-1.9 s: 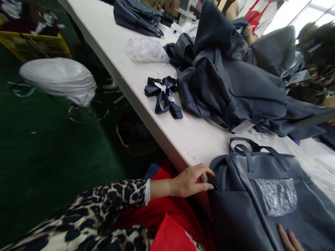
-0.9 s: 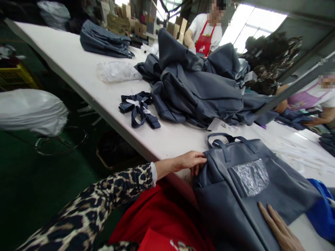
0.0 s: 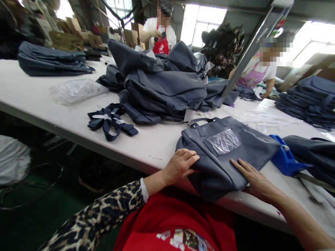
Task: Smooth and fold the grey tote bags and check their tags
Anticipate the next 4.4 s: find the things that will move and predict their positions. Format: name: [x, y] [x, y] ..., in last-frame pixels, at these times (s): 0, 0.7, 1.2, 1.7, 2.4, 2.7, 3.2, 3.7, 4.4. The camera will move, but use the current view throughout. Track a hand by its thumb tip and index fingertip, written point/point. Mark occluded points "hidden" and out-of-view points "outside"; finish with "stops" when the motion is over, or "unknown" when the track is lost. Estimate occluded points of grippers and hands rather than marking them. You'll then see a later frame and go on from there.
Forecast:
grey tote bag with plastic-covered patch: [224, 153] [226, 153] [226, 152] [225, 155] [226, 154] [227, 155] [229, 148] [229, 145] [227, 148]
left hand: [199, 172]/[200, 158] [198, 164]/[197, 163] [198, 173]/[199, 167] [203, 167]/[212, 154] [212, 183]/[220, 166] [213, 175]/[215, 171] [217, 161]/[213, 165] [224, 159]/[223, 162] [219, 162]/[217, 158]
right hand: [242, 183]/[233, 161] [207, 179]/[214, 183] [215, 183]/[223, 183] [213, 187]/[215, 189] [208, 193]/[213, 189] [222, 195]/[226, 186] [212, 173]/[223, 165] [212, 162]/[225, 159] [231, 172]/[232, 174]

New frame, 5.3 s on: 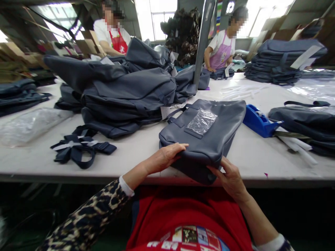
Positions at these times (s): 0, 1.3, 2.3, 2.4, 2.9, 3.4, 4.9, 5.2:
grey tote bag with plastic-covered patch: [202, 135] [200, 138] [198, 136] [198, 135] [198, 142] [203, 141] [176, 139] [169, 141]
left hand: [180, 157]/[190, 151] [184, 169]/[188, 163] [191, 180]/[186, 179] [191, 179]/[188, 181] [184, 189]/[179, 195] [160, 172]/[158, 178] [154, 165]/[149, 161] [153, 163]/[152, 162]
right hand: [210, 166]/[209, 165] [201, 178]/[200, 168] [196, 177]/[194, 175] [199, 178]/[196, 175] [218, 161]/[208, 155] [203, 169]/[197, 163] [138, 134]/[149, 136] [134, 131]/[140, 130]

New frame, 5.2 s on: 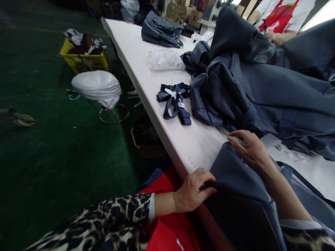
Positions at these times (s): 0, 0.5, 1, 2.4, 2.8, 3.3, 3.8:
grey tote bag with plastic-covered patch: [270, 204] [273, 206] [292, 232] [304, 242] [308, 244] [309, 246] outside
left hand: [218, 189]/[217, 185] [213, 188]/[210, 174] [225, 187]/[224, 184] [237, 194]/[229, 171] [232, 207]/[234, 177] [232, 206]/[234, 187] [234, 204]/[238, 186]

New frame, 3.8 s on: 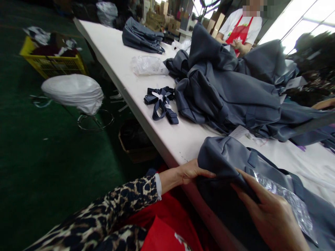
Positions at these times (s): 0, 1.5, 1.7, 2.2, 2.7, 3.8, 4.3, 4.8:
grey tote bag with plastic-covered patch: [264, 195] [263, 199] [264, 199] [266, 200] [270, 203] [283, 217] [271, 209] [267, 202]
left hand: [217, 179]/[219, 168] [207, 179]/[207, 170] [204, 178]/[207, 172] [206, 174]/[202, 170] [208, 170]/[201, 169] [206, 166]/[201, 161] [208, 158]/[199, 160] [204, 156]/[204, 145]
right hand: [238, 187]/[233, 171] [222, 191]/[221, 182] [226, 190]/[225, 182] [227, 190]/[224, 181] [224, 176]/[224, 184] [207, 178]/[210, 167] [201, 181]/[206, 168] [202, 183]/[204, 167]

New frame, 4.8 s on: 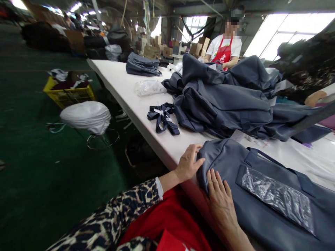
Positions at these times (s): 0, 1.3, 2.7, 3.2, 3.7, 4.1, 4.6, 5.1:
grey tote bag with plastic-covered patch: [270, 199] [246, 173] [279, 231] [271, 224] [272, 225] [271, 225] [270, 223] [262, 219]
left hand: [205, 161]/[204, 150] [210, 195]/[217, 181] [260, 153]/[254, 148] [258, 181]/[263, 185] [280, 202]/[260, 194] [291, 203]/[268, 202] [291, 205]/[272, 203] [283, 203]/[268, 201]
right hand: [207, 189]/[207, 173] [194, 141]/[198, 149] [249, 247]/[235, 219] [243, 244]/[234, 217] [246, 243]/[235, 218] [245, 245]/[235, 217] [240, 234]/[233, 215] [260, 230]/[255, 218]

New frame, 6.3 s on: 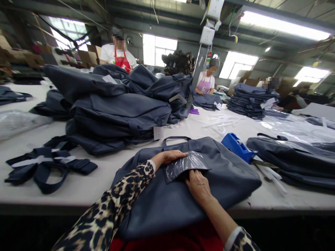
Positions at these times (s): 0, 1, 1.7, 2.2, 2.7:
grey tote bag with plastic-covered patch: [186, 183] [185, 183] [184, 185] [185, 181] [190, 175]
left hand: [190, 154]/[187, 162] [190, 157]/[186, 161] [190, 161]/[187, 155] [187, 171]/[190, 169] [172, 150]/[177, 143]
right hand: [188, 177]/[187, 172] [189, 159]/[190, 160] [189, 175]/[189, 175] [196, 211]/[185, 199] [207, 183]/[195, 172]

